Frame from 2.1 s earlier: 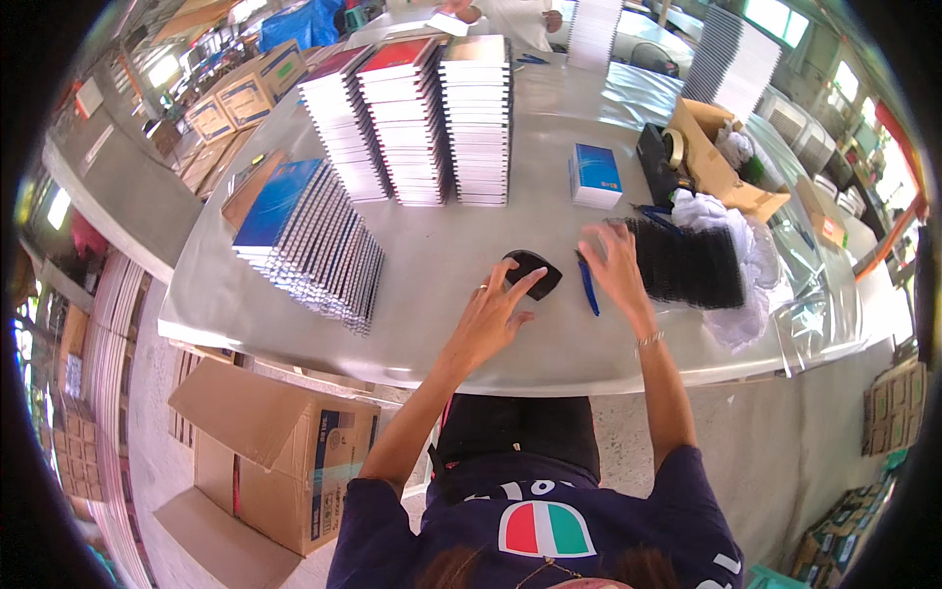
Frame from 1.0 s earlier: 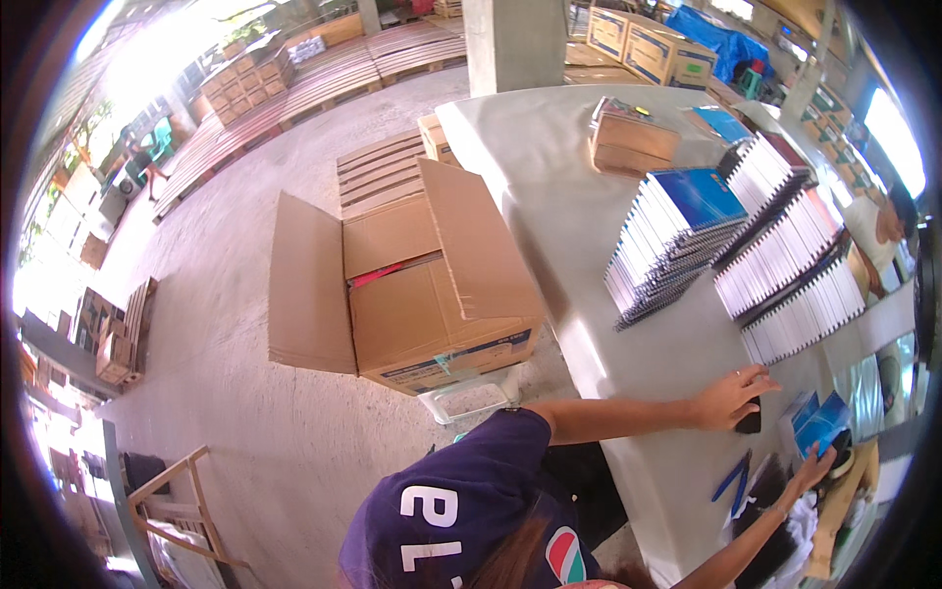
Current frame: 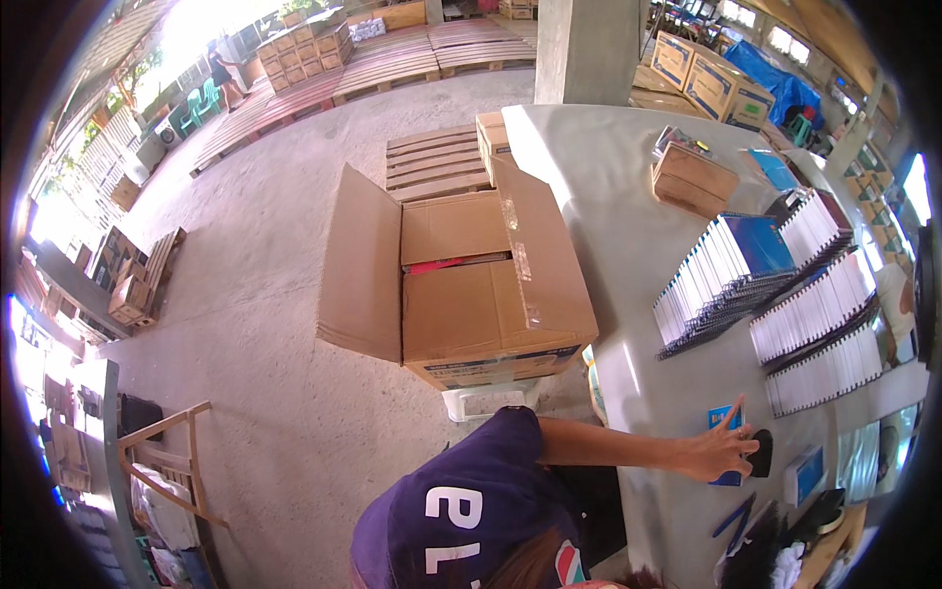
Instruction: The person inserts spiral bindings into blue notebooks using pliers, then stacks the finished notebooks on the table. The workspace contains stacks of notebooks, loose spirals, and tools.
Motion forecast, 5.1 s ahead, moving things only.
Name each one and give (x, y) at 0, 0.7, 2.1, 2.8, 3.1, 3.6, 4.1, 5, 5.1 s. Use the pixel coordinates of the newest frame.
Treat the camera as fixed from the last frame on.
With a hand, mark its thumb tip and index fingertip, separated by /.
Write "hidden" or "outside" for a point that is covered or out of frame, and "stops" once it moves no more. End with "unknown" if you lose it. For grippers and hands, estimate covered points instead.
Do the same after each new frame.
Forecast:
black spiral binding coil: hidden hidden hidden (721, 517) (720, 518) (712, 520) (721, 517) (738, 512) (733, 494)
left hand: (723, 475)/(740, 480) (724, 494)/(735, 466) (716, 455)/(725, 445) (717, 448)/(725, 434) (717, 450)/(724, 437) (716, 450)/(723, 439) (716, 451)/(728, 443) (726, 459)/(752, 455) (725, 460)/(748, 447)
right hand: outside outside (765, 584)/(770, 577) (728, 465)/(729, 464) (727, 465)/(727, 463) (728, 469)/(728, 467) (714, 467)/(726, 461) (735, 468)/(737, 472) (736, 470)/(739, 469)

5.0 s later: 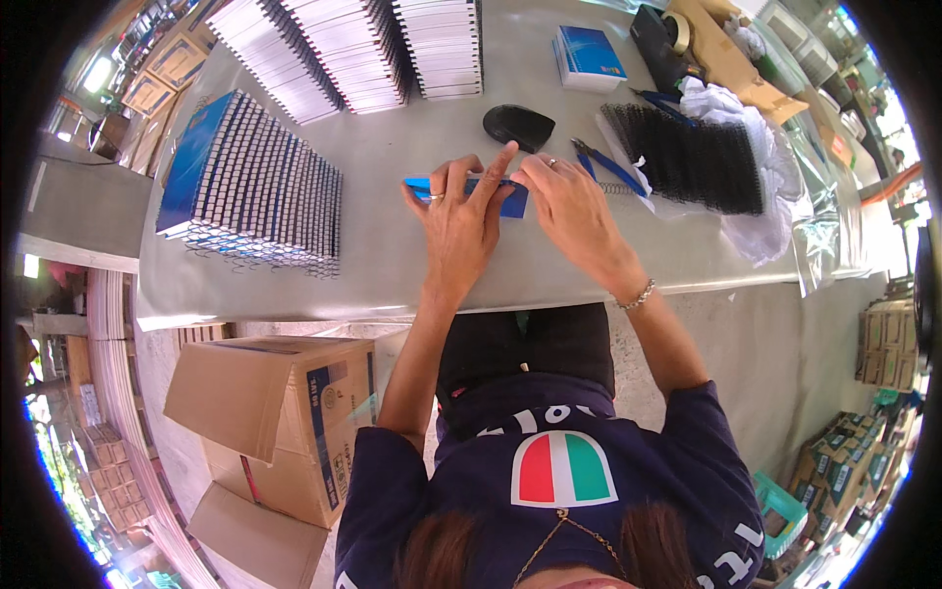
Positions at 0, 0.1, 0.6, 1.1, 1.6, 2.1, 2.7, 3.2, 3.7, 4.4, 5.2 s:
black rubber pad: (518, 127) (518, 127) (497, 134) (528, 191) (533, 195) (513, 203) (491, 179) (524, 136) (658, 105) (498, 179) (475, 190)
small blue notebook: (468, 194) (466, 196) (472, 195) (465, 201) (467, 206) (464, 209) (483, 183) (509, 175) (481, 207) (478, 207) (475, 215)
black spiral binding coil: (589, 187) (560, 185) (564, 208) (562, 226) (556, 237) (548, 229) (498, 127) (512, 118) (544, 204) (535, 210) (503, 217)
left hand: (504, 190)/(509, 154) (503, 193)/(496, 159) (501, 206)/(444, 171) (489, 207)/(436, 170) (484, 212)/(429, 167) (480, 226)/(425, 167) (465, 207)/(438, 167) (497, 189)/(468, 157) (459, 209)/(461, 186) (463, 211)/(449, 184) (459, 222)/(444, 167)
right hand: (519, 184)/(528, 178) (526, 178)/(528, 170) (516, 165)/(515, 136) (558, 203)/(540, 196) (547, 203)/(533, 186) (520, 232)/(511, 211) (509, 177)/(494, 174) (523, 151)/(522, 140) (701, 125)/(632, 85) (518, 203)/(508, 189) (501, 209)/(496, 198)

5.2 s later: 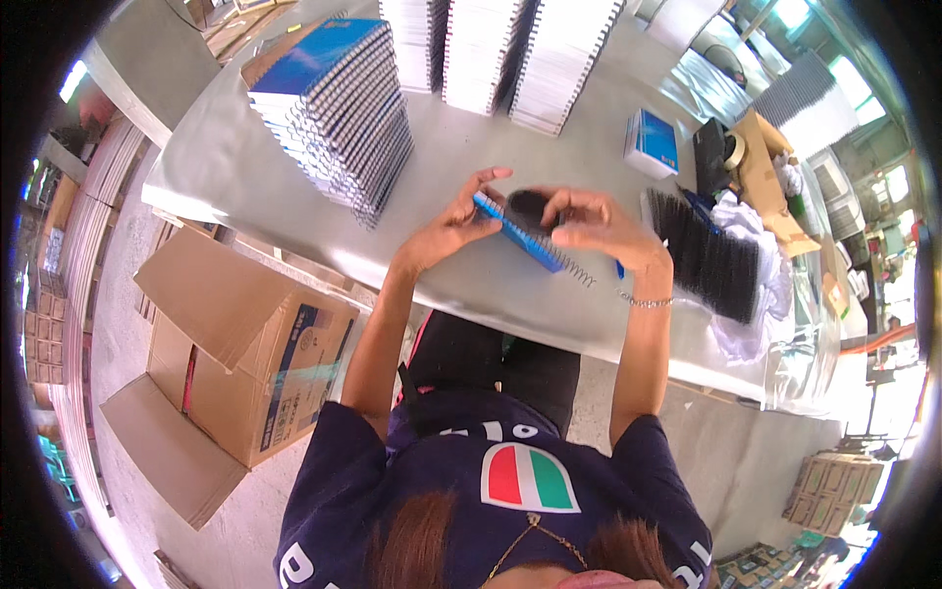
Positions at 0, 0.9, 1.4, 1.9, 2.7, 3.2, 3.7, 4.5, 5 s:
blue-handled pliers: (620, 268) (639, 241) (504, 283) (503, 287) (606, 236) (606, 237) (612, 242) stops
small blue notebook: (518, 233) (529, 231) (522, 225) (514, 218) outside (305, 49) (313, 54) (301, 55) (301, 55)
small blue notebook: (656, 140) (656, 140) (656, 140) (656, 140) (656, 140) (656, 140) (656, 140) (674, 147) (548, 209)
black spiral binding coil: (540, 244) (546, 222) (536, 210) (528, 206) (401, 99) (335, 54) (339, 58) hidden hidden
left hand: (503, 232)/(509, 182) (505, 223)/(505, 208) (482, 231)/(491, 209) (467, 239)/(486, 210) outside (256, 47)/(245, 61) (269, 57)/(255, 66) (408, 181)/(408, 169) (517, 206)/(523, 181)
right hand: (550, 233)/(545, 225) (620, 254)/(655, 229) (493, 304)/(521, 251) (491, 307)/(517, 260) (594, 245)/(618, 223) (592, 247)/(615, 224) (626, 227)/(632, 207) (670, 162)/(680, 171) (667, 258)/(683, 249)

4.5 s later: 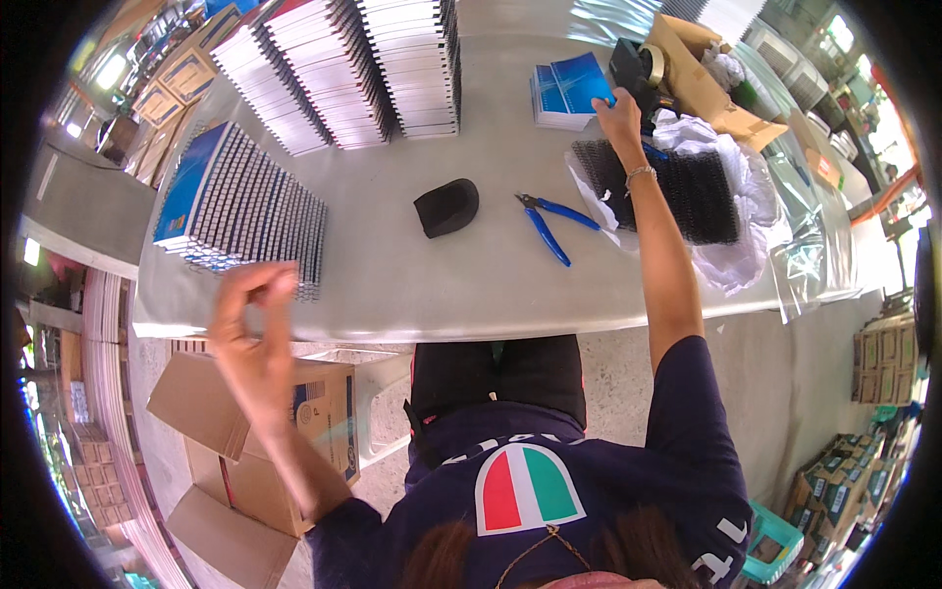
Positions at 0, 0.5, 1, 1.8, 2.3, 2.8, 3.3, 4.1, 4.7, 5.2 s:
black rubber pad: (446, 208) (446, 208) (446, 208) (446, 208) (446, 208) (446, 208) (446, 208) (496, 263) (489, 270) (486, 249)
small blue notebook: (581, 82) (444, 223) (404, 279) (404, 281) (402, 276) (404, 275) (400, 273) (403, 274) (409, 273) (417, 275)
black spiral binding coil: hidden hidden hidden hidden (493, 256) (491, 261) (511, 254) (509, 295) (507, 309) (496, 292)
left hand: (289, 276)/(286, 266) (416, 234)/(411, 207) (427, 284)/(418, 267) (457, 273)/(428, 266) (460, 273)/(431, 264) (463, 274)/(433, 260) (442, 268)/(421, 246) (451, 285)/(390, 253) (448, 284)/(392, 252) (450, 283)/(399, 248)
right hand: (586, 99)/(601, 102) (608, 207)/(621, 189) (657, 212)/(667, 202) (654, 185)/(647, 168) (477, 265)/(479, 251) (473, 272)/(473, 254) (463, 260)/(472, 248) (503, 269)/(481, 253) (508, 285)/(490, 265) (488, 282)/(490, 250)

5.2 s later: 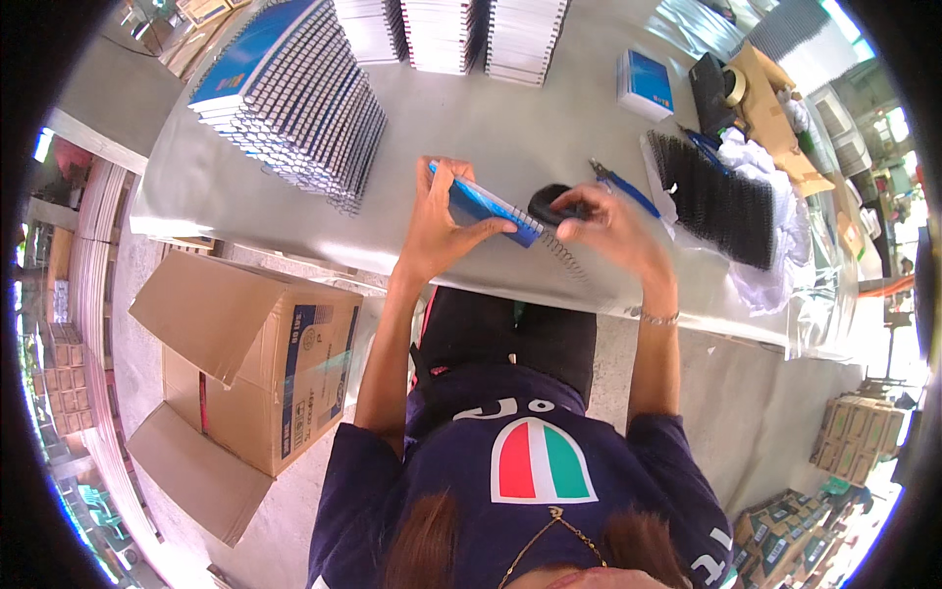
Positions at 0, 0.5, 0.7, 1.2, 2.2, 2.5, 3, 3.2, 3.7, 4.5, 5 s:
black rubber pad: (556, 205) (559, 207) (568, 220) (551, 218) (540, 217) (531, 201) (535, 202) (531, 194) (519, 192) (522, 168) (567, 147)
blue-handled pliers: (617, 183) (617, 183) (617, 183) (617, 183) (617, 183) (617, 183) (617, 183) (617, 183) (617, 183) (617, 183) (651, 182)
small blue notebook: (486, 208) (498, 214) (495, 212) (495, 221) (500, 220) (516, 217) (522, 220) (516, 214) (519, 219) (524, 210) (519, 202)
black spiral binding coil: (556, 249) (571, 264) (575, 253) (555, 260) (550, 267) (557, 251) (550, 232) (547, 227) (546, 231) (541, 196) (534, 184)
left hand: (509, 227)/(470, 176) (513, 235)/(469, 164) (512, 232)/(462, 153) (509, 241)/(463, 160) (517, 249)/(486, 166) (523, 244)/(495, 160) (527, 235)/(499, 160) (521, 225)/(495, 157) (518, 219)/(498, 158) (500, 198)/(489, 169) (489, 191)/(479, 182)
right hand: (553, 237)/(555, 207) (571, 233)/(566, 220) (579, 227)/(566, 213) (578, 249)/(578, 233) (547, 254)/(557, 239) (533, 197)/(536, 205) (542, 170)/(552, 193) (545, 166)/(554, 192) (541, 152)/(539, 183) (541, 150)/(545, 138) (630, 203)/(661, 186)

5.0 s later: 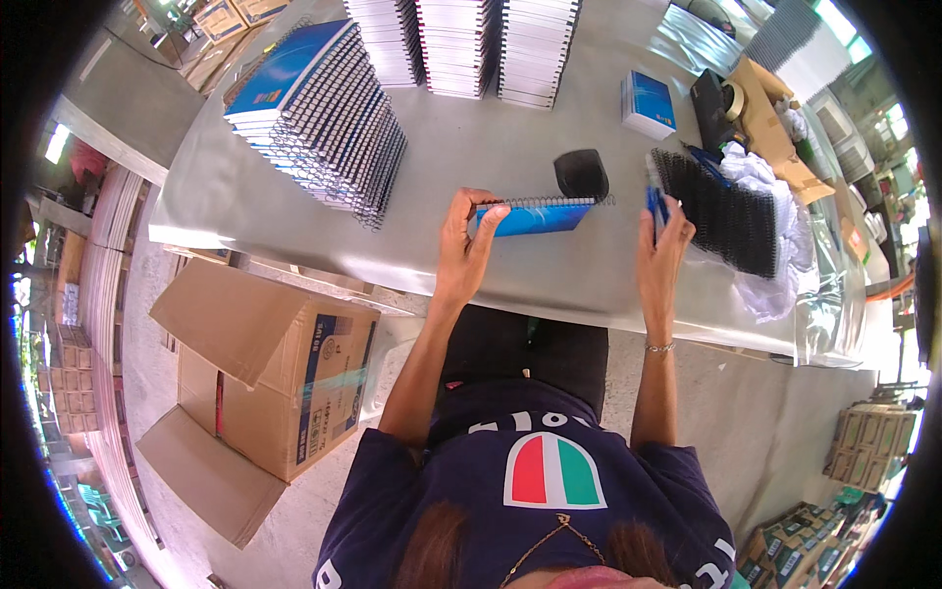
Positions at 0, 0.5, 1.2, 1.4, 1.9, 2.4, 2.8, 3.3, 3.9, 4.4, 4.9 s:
blue-handled pliers: (656, 197) (507, 257) (499, 262) (502, 282) (636, 211) (636, 204) (640, 206) (641, 217) (656, 215) stops
small blue notebook: (533, 218) (539, 221) (537, 212) (534, 208) (417, 104) (233, 32) (285, 67) stops
small blue notebook: (652, 100) (652, 100) (652, 100) (652, 100) (652, 100) (652, 100) (652, 100) (652, 100) (652, 100) (643, 92) (525, 188)
black spiral binding coil: (546, 202) (551, 211) (545, 198) (541, 194) (400, 73) outside hidden hidden hidden hidden hidden
left hand: (505, 209)/(495, 201) (491, 218)/(498, 203) (480, 222)/(491, 205) (481, 222)/(489, 205) (358, 138)/(338, 130) outside (348, 9)/(363, 26) (341, 80)/(333, 20) (347, 59)/outside (593, 104)/(580, 59) (498, 180)/(521, 165)
right hand: (637, 218)/(666, 200) (495, 287)/(524, 232) (492, 290)/(514, 238) (504, 281)/(499, 257) (622, 225)/(636, 199) (621, 214)/(633, 188) (624, 218)/(634, 191) (629, 209)/(637, 184) (658, 108)/(669, 104) (648, 127)/(656, 130) (758, 252)/(779, 249)

